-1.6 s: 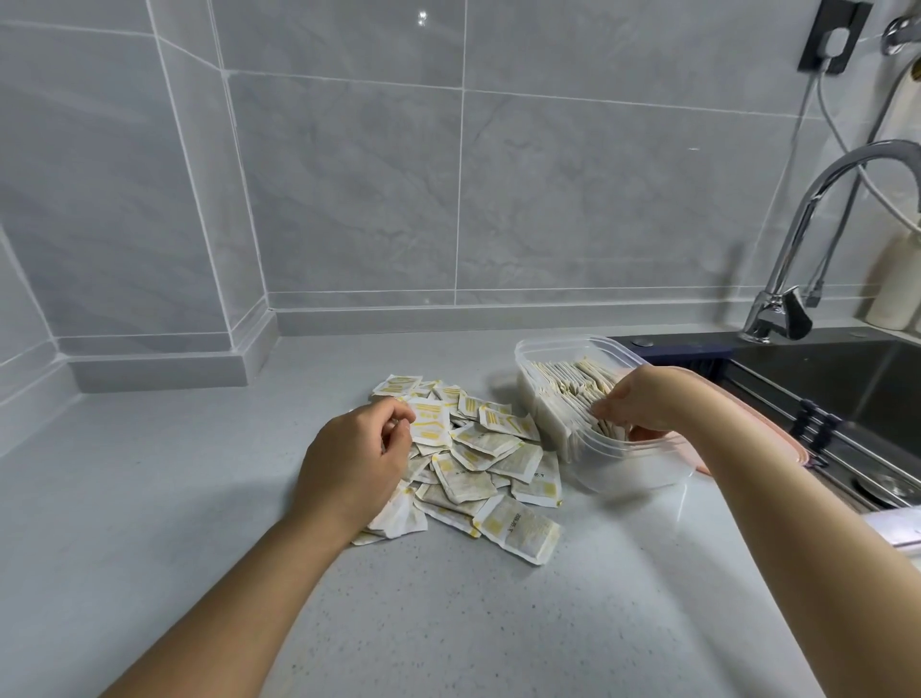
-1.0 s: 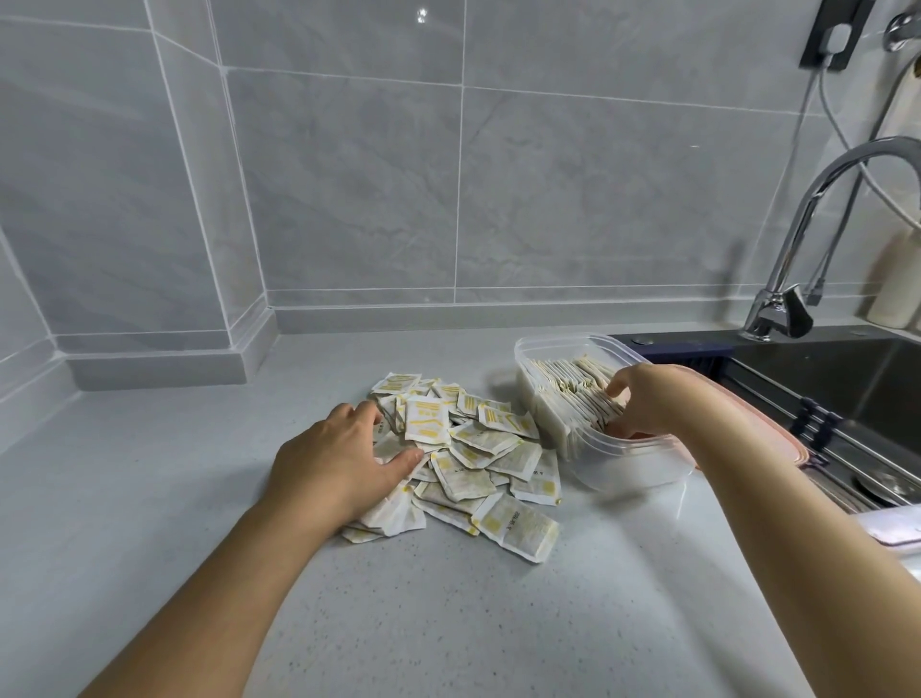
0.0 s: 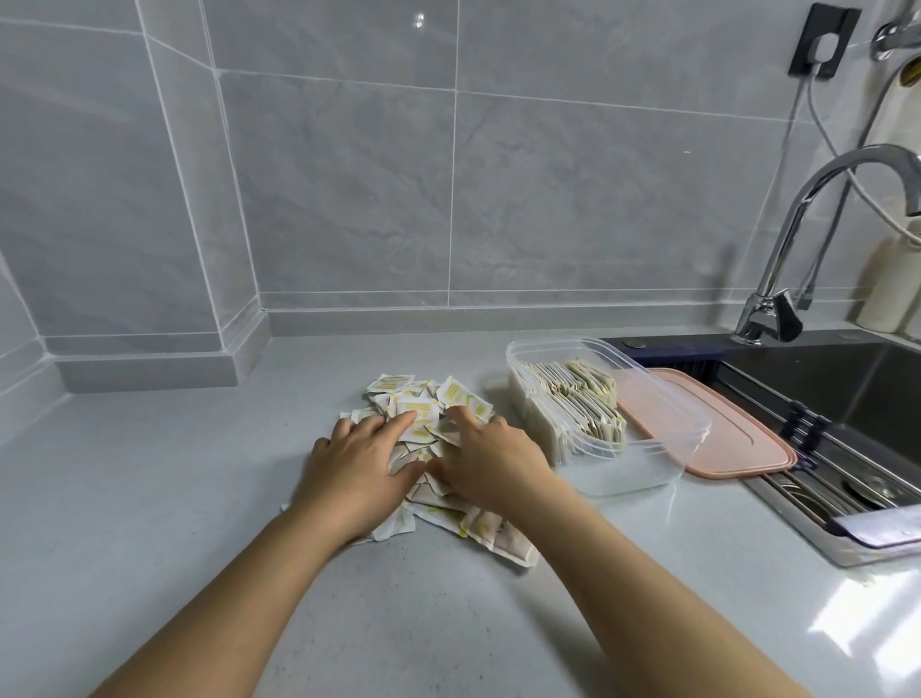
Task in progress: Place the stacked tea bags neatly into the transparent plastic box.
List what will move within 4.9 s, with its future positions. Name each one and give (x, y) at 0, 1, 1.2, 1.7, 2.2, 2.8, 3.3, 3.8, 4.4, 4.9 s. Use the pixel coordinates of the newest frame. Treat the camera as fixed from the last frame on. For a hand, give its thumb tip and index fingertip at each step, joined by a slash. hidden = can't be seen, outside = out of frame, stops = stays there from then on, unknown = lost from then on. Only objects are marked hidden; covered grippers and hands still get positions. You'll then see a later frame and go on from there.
stack of white and yellow tea bags: (424, 425) (435, 396) (432, 394) (437, 398) (431, 401) (435, 407) (435, 407) (432, 411) (427, 416) (435, 428)
left hand: (434, 454)/(415, 403) (371, 386)/(372, 414) (368, 383)/(375, 414) (420, 415)/(427, 408) (404, 403)/(411, 408) (412, 410)/(419, 437) (373, 392)/(398, 385) (392, 401)/(414, 403) (395, 397)/(408, 401) (412, 427)/(420, 408)
right hand: (428, 458)/(452, 418) (452, 403)/(443, 410) (446, 403)/(438, 394) (444, 397)/(442, 388) (441, 407)/(450, 393) (438, 404)/(447, 386) (446, 403)/(433, 403) (442, 407)/(431, 403) (428, 418)/(417, 413) (436, 434)/(441, 419)

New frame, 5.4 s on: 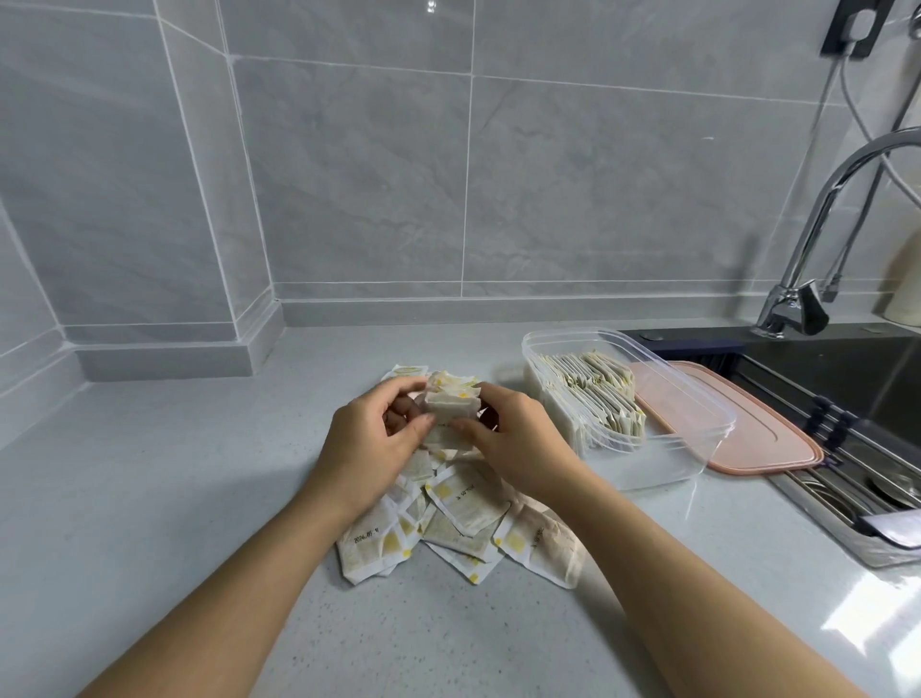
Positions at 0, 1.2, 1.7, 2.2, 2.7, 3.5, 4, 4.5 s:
stack of white and yellow tea bags: (450, 409) (459, 389) (599, 335) (648, 411) hidden hidden hidden hidden
stack of white and yellow tea bags: hidden hidden hidden hidden hidden (433, 472) (426, 423) (432, 429)
left hand: (431, 415)/(436, 381) (421, 398)/(434, 412) (413, 414)/(430, 426) (416, 414)/(433, 429) (427, 425)/(431, 433) (447, 512)/(411, 438) (424, 403)/(407, 404) (437, 415)/(434, 387)
right hand: (455, 419)/(463, 419) (467, 392)/(469, 407) (612, 330)/(631, 355) (644, 385)/(659, 387) (557, 380)/(555, 369) (457, 546)/(450, 442) (486, 411)/(473, 431) (495, 374)/(469, 376)

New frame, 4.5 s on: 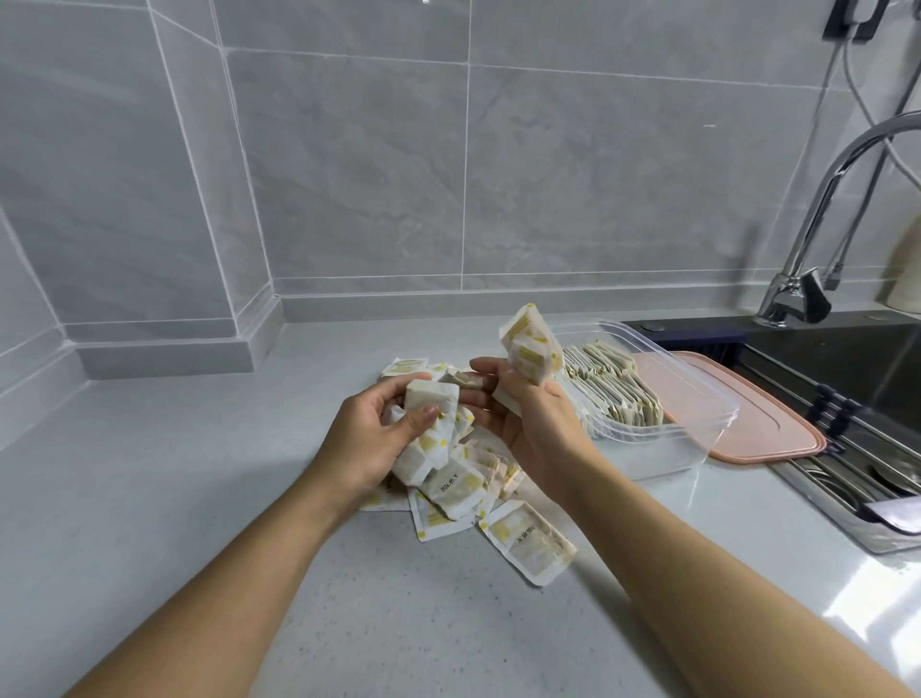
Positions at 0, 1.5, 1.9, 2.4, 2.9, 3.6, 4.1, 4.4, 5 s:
stack of white and yellow tea bags: (435, 422) (438, 401) (439, 402) (440, 404) (438, 409) (434, 402) (439, 417) (442, 410) (429, 417)
left hand: (439, 408)/(436, 380) (421, 389)/(432, 383) (421, 388)/(432, 382) (430, 397)/(445, 394) (433, 401)/(446, 399) (410, 391)/(422, 388) (433, 406)/(418, 406) (430, 391)/(415, 427) (436, 394)/(401, 390)
right hand: (496, 366)/(471, 368) (476, 385)/(475, 380) (465, 397)/(467, 393) (472, 381)/(459, 397) (462, 389)/(471, 411) (455, 398)/(454, 402) (451, 404)/(448, 399) (453, 395)/(452, 394) (428, 412)/(441, 417)

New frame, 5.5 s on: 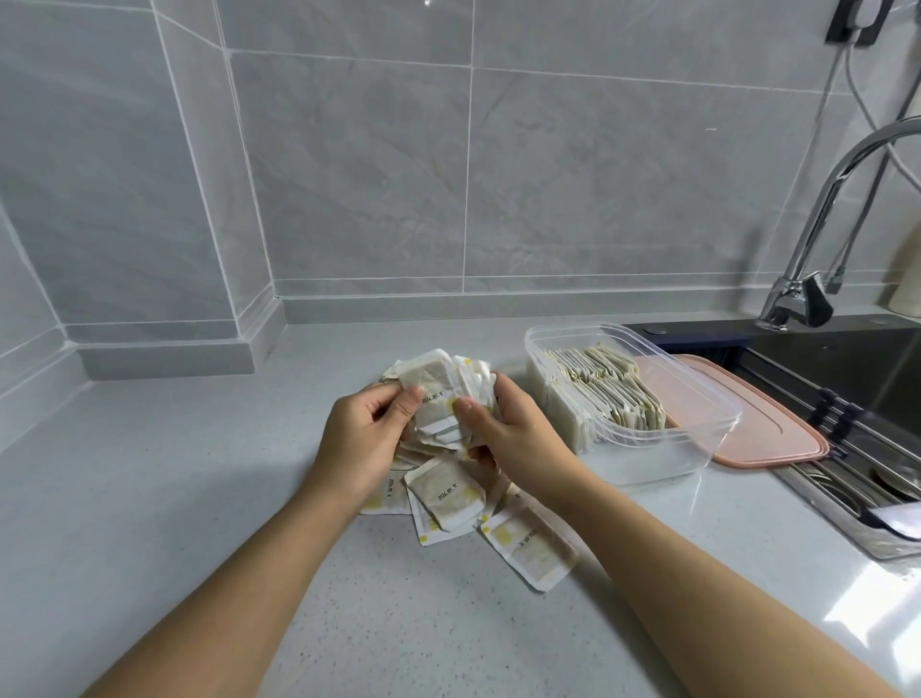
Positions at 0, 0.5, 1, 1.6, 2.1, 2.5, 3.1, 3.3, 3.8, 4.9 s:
stack of white and yellow tea bags: (443, 399) (444, 414) (450, 421) (451, 415) (457, 404) (619, 317) (664, 396) (661, 404) hidden hidden
stack of white and yellow tea bags: hidden hidden hidden hidden hidden hidden hidden hidden (471, 496) (455, 445)
left hand: (420, 386)/(423, 420) (426, 411)/(428, 407) (433, 417)/(426, 428) (440, 417)/(443, 392) (433, 407)/(442, 411) (427, 424)/(448, 425) (430, 426)/(448, 425) (433, 427)/(451, 428) (408, 421)/(403, 406) (434, 430)/(427, 414)
right hand: (457, 398)/(461, 397) (444, 424)/(451, 412) (461, 419)/(488, 432) (458, 423)/(461, 417) (458, 409)/(486, 423) (626, 317)/(652, 328) (661, 360)/(660, 359) (665, 374)/(653, 371) (523, 374)/(517, 348) (461, 443)/(477, 421)

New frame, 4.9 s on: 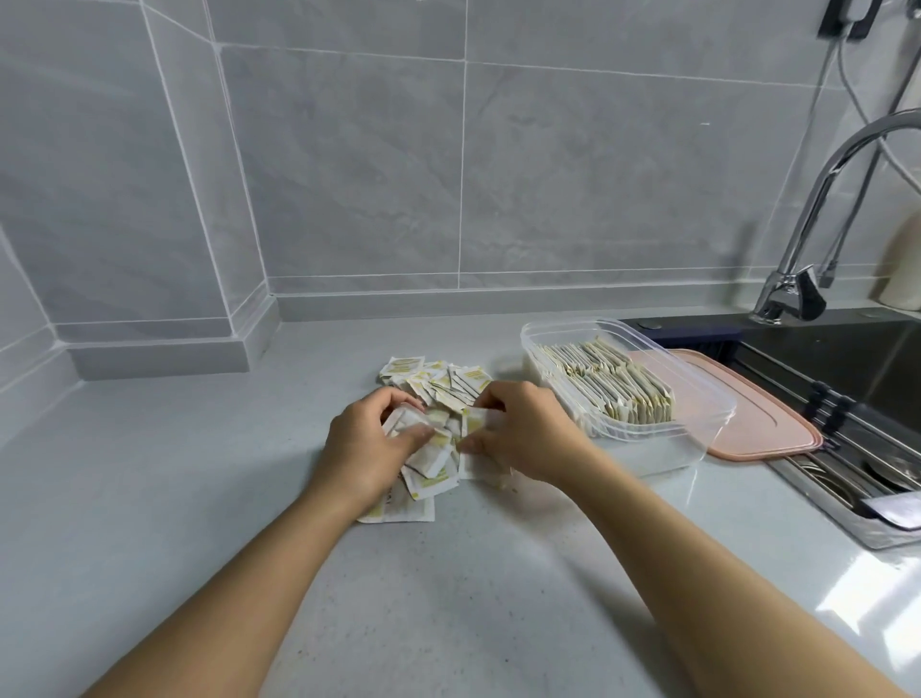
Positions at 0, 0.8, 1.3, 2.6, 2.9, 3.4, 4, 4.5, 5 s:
stack of white and yellow tea bags: (452, 442) (454, 393) (438, 393) (442, 407) (434, 404) (447, 408) (448, 413) (449, 424) (444, 425)
left hand: (431, 427)/(424, 411) (442, 407)/(437, 386) (402, 379)/(414, 379) (411, 396)/(422, 389) (403, 391)/(412, 383) (419, 408)/(425, 397) (422, 410)/(423, 438) (434, 427)/(440, 425) (424, 422)/(421, 433)
right hand: (458, 439)/(474, 417) (475, 374)/(490, 374) (472, 397)/(476, 386) (472, 388)/(454, 400) (442, 430)/(437, 414) (465, 397)/(441, 393) (444, 415)/(427, 413) (437, 432)/(453, 422) (457, 419)/(475, 433)

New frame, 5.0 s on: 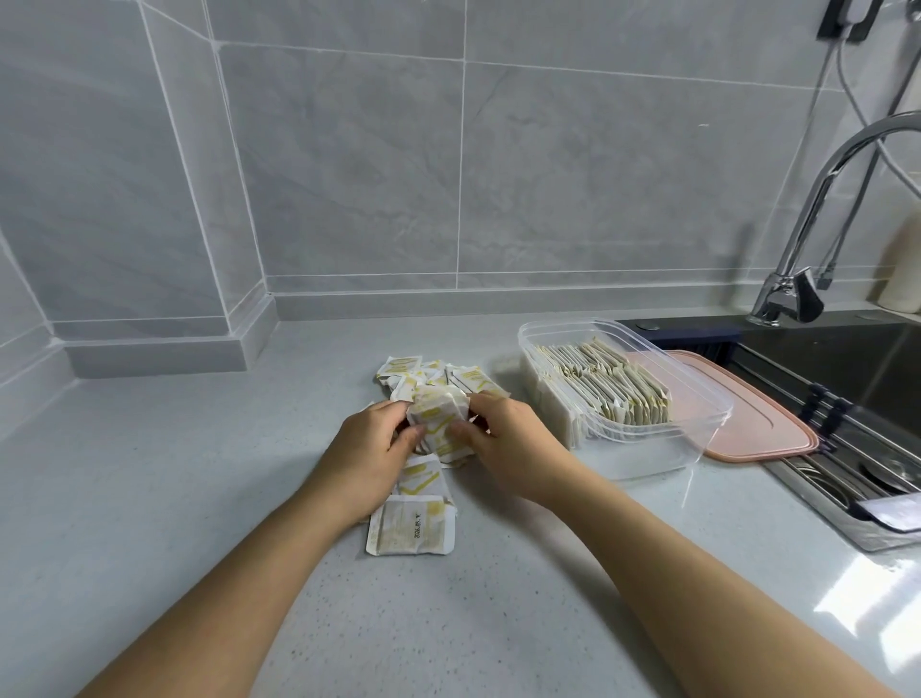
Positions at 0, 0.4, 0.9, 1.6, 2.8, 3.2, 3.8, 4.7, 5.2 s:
stack of white and yellow tea bags: (440, 425) (464, 375) (621, 394) (621, 437) (615, 443) stops
bunch of white and yellow tea bags: hidden hidden (445, 402) (445, 402) (445, 402) (433, 403) (429, 414) (433, 416) (439, 423)
left hand: (420, 421)/(417, 433) (410, 406)/(432, 406) (416, 419)/(435, 417) (413, 418)/(432, 416) (387, 416)/(400, 417) (367, 423)/(377, 411) (376, 423)/(388, 413) (419, 392)/(423, 387) (460, 413)/(450, 397)
right hand: (454, 418)/(471, 432) (476, 374)/(491, 384) (639, 365)/(652, 373) (606, 398)/(629, 402) (590, 354)/(598, 375) (442, 391)/(456, 360) (424, 398)/(419, 380) (420, 412)/(442, 330) (471, 400)/(436, 354)

